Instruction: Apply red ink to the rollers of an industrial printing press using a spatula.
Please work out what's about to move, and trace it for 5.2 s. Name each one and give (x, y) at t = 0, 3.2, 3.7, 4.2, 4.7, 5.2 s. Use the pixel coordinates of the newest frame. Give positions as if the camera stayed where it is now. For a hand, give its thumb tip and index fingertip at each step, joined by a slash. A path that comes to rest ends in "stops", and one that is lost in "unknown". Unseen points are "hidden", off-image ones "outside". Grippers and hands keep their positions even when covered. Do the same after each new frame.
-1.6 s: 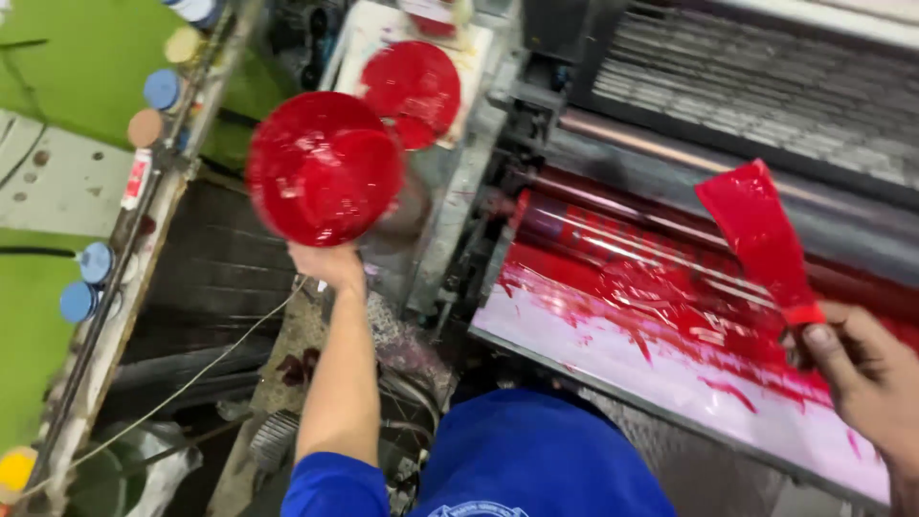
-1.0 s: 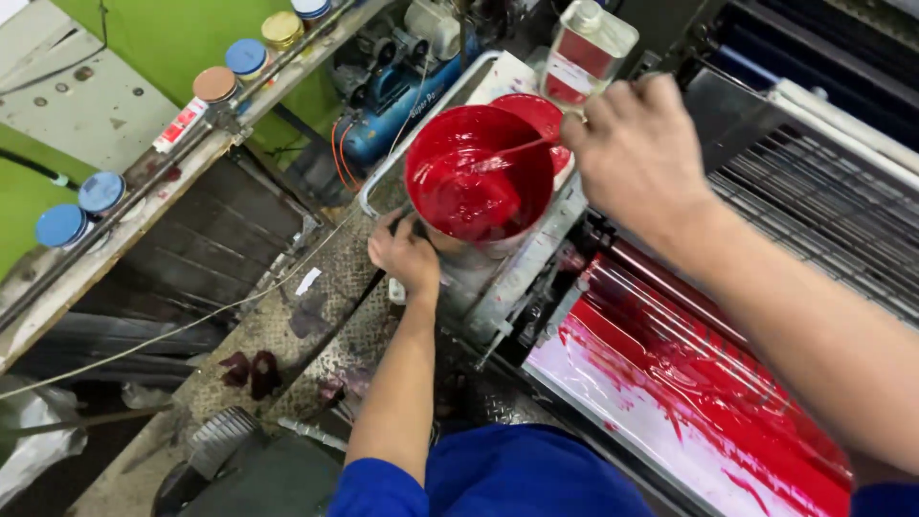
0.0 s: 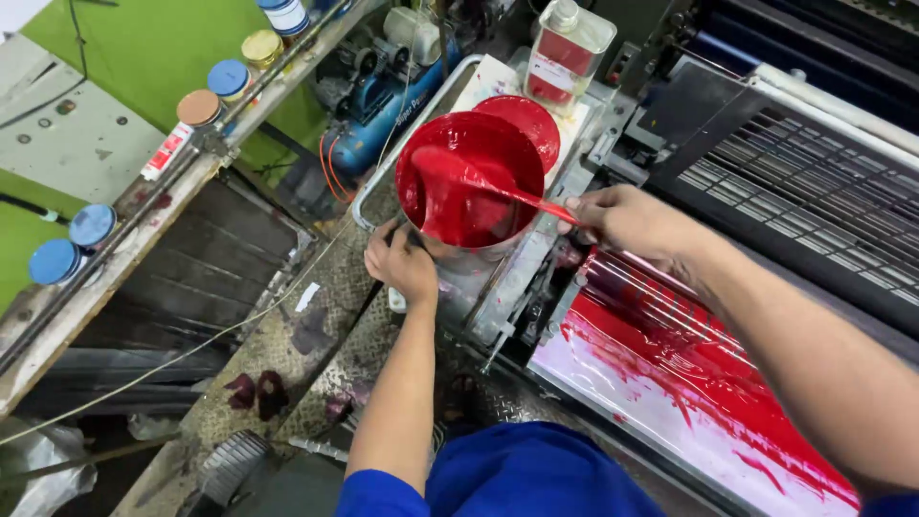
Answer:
red ink spatula: (491, 185) outside (850, 407) (837, 360) (858, 439) (804, 426)
right hand: (570, 209)/(565, 233) outside (865, 379)/(884, 380) (859, 329)/(875, 337) (908, 461)/outside (842, 469)/(854, 481)

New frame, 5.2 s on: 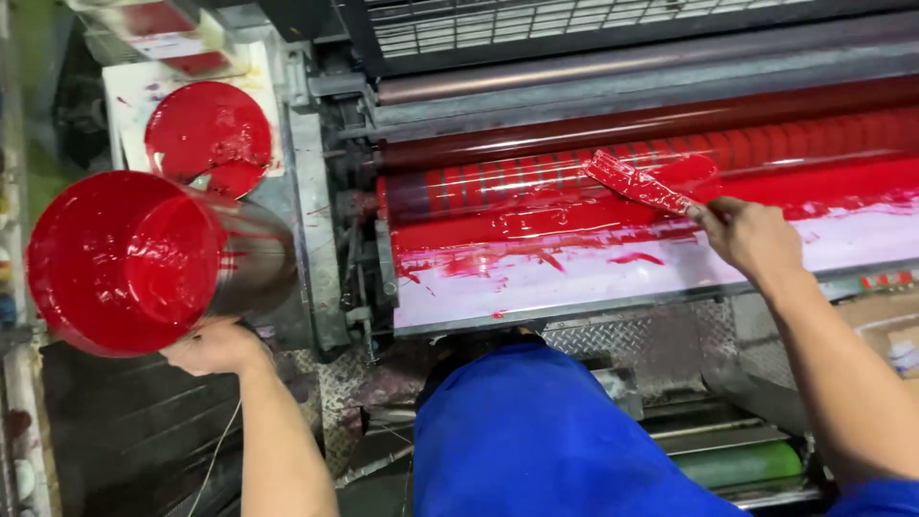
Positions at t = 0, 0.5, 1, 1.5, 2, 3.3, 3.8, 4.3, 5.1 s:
red ink spatula: (656, 192) (673, 136) (109, 206) (165, 263) (203, 210) (188, 233) (761, 157) (810, 114) (820, 100)
left hand: (181, 317)/(179, 314) (207, 326)/(194, 326) (217, 314)/(207, 301) (221, 312)/(206, 295) (220, 313)/(207, 296) (214, 297)/(202, 287) unknown
right hand: (699, 211)/(720, 209) (719, 182)/(712, 191) (151, 160)/(135, 145) (180, 240)/(171, 227) (266, 170)/(285, 178) (291, 242)/(308, 219) (824, 169)/(836, 143) (877, 71)/(844, 72) (888, 66)/(877, 46)

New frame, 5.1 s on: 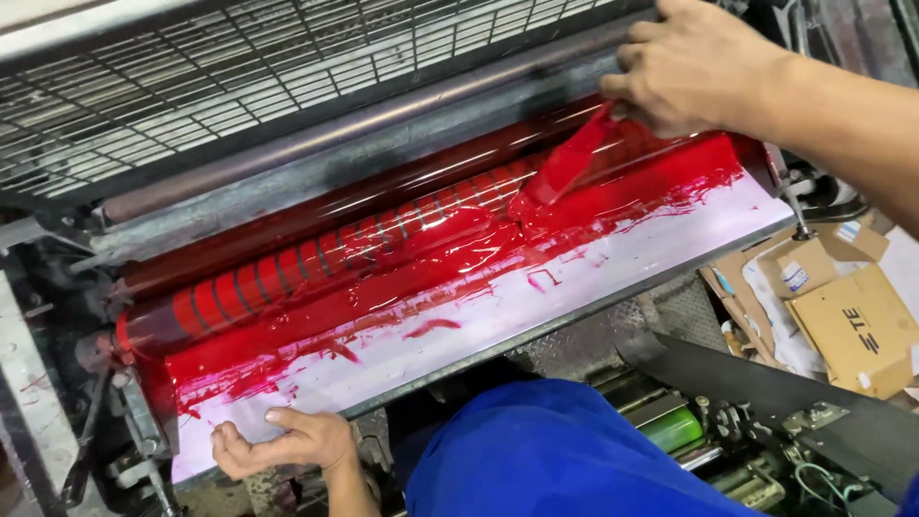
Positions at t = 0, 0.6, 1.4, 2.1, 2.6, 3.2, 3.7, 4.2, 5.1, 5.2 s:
red ink spatula: (583, 144) (570, 147) (549, 151) (517, 212) outside outside outside outside outside outside
left hand: (265, 411)/(226, 424) (259, 409)/(229, 414) (252, 411)/(225, 412) (255, 474)/(215, 480) (172, 513)/outside (148, 478)/(74, 484) outside (317, 471)/(306, 472) (326, 454)/(321, 448) (323, 444)/(318, 438)
right hand: (626, 104)/(618, 81) (572, 128)/(571, 95) (561, 110)/(575, 101) (558, 230)/(553, 237) outside outside outside outside outside/(0, 428) outside

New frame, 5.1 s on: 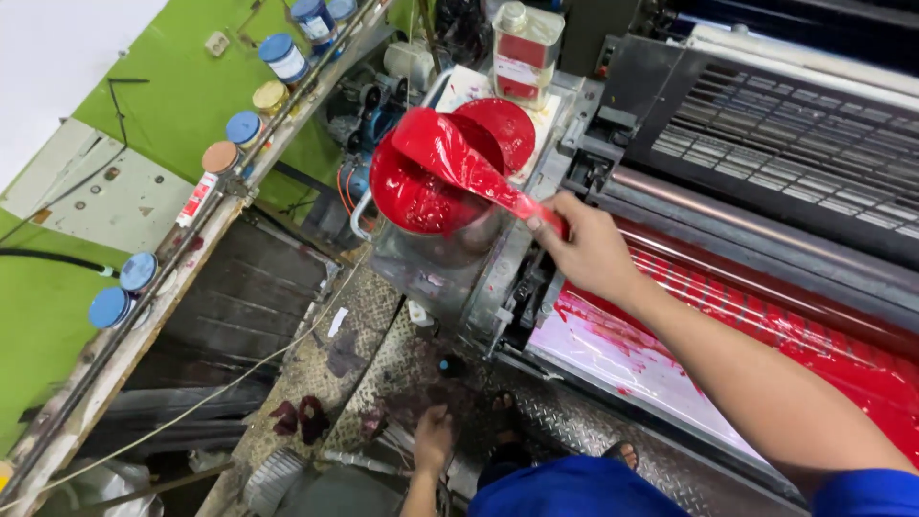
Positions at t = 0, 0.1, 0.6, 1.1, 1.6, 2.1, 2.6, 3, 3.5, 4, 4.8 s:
red ink spatula: (477, 172) (499, 173) (872, 432) outside outside outside outside outside outside (839, 430) (449, 144)
left hand: (450, 415)/(445, 407) (460, 406)/(456, 398) (544, 393)/(533, 372) (602, 351)/(571, 322) (605, 348)/(581, 326) (604, 345)/(584, 324) (602, 345)/(590, 325) (603, 345)/(591, 325) (606, 347)/(593, 328) (592, 374)/(584, 349) (450, 299)/(425, 270)
right hand: (534, 222)/(538, 229) (555, 231)/(565, 223) outside outside outside outside outside outside outside (902, 486)/(905, 495) (490, 135)/(495, 122)

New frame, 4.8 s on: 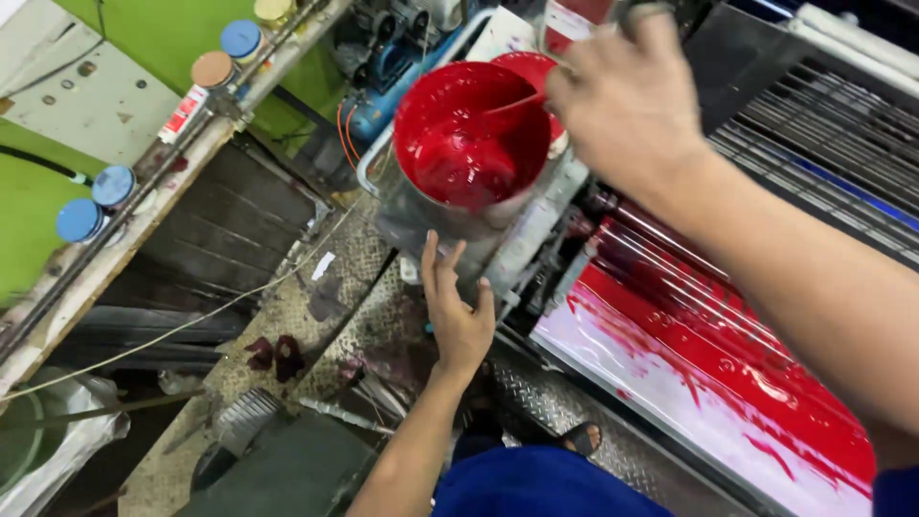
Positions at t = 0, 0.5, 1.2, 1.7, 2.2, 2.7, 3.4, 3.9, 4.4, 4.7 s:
red ink spatula: (520, 105) (496, 134) (546, 133) (556, 115) (544, 140) (771, 345) (803, 373) (844, 406) (811, 382) (817, 385)
left hand: (483, 277)/(460, 242) (465, 266)/(468, 226) (451, 306)/(445, 279) (466, 314)/(462, 288) (475, 311)/(473, 286) (521, 309)/(510, 280) (563, 290)/(540, 270) (560, 287)/(533, 266) (554, 282)/(533, 265) (553, 281)/(533, 265)
right hand: (571, 101)/(581, 87) (510, 144)/(527, 127) (606, 158)/(592, 220) (624, 151)/(653, 150) (594, 188)/(570, 225) (834, 375)/(830, 375) (854, 396)/(865, 397) (911, 439)/(911, 415) (870, 406)/(861, 381) (902, 413)/(897, 387)

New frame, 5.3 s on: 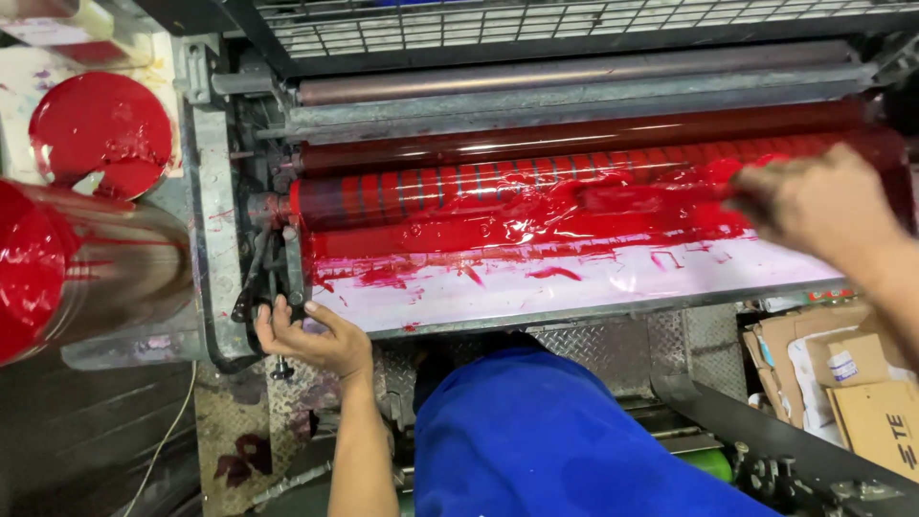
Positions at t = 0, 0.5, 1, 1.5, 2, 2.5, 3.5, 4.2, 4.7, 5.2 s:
red ink spatula: (675, 194) (680, 231) (823, 198) (822, 190) (614, 204) (454, 231) (683, 219) (853, 202) (725, 219) (647, 230)
left hand: (304, 303)/(276, 301) (295, 304)/(263, 308) (285, 307)/(263, 314) (287, 308)/(265, 312) (294, 298)/(271, 296) (301, 302)/(280, 294) (288, 305)/(267, 303) (266, 313)/(247, 313) (273, 304)/(256, 308) (281, 298)/(264, 295)
right hand: (725, 209)/(734, 184) (722, 255)/(728, 245) (888, 215)/(905, 206) (871, 214)/(866, 193) (670, 223)/(664, 206) (499, 234)/(498, 219) (710, 237)/(733, 243) (881, 245)/(882, 253) (722, 239)/(708, 250) (674, 268)/(682, 266)

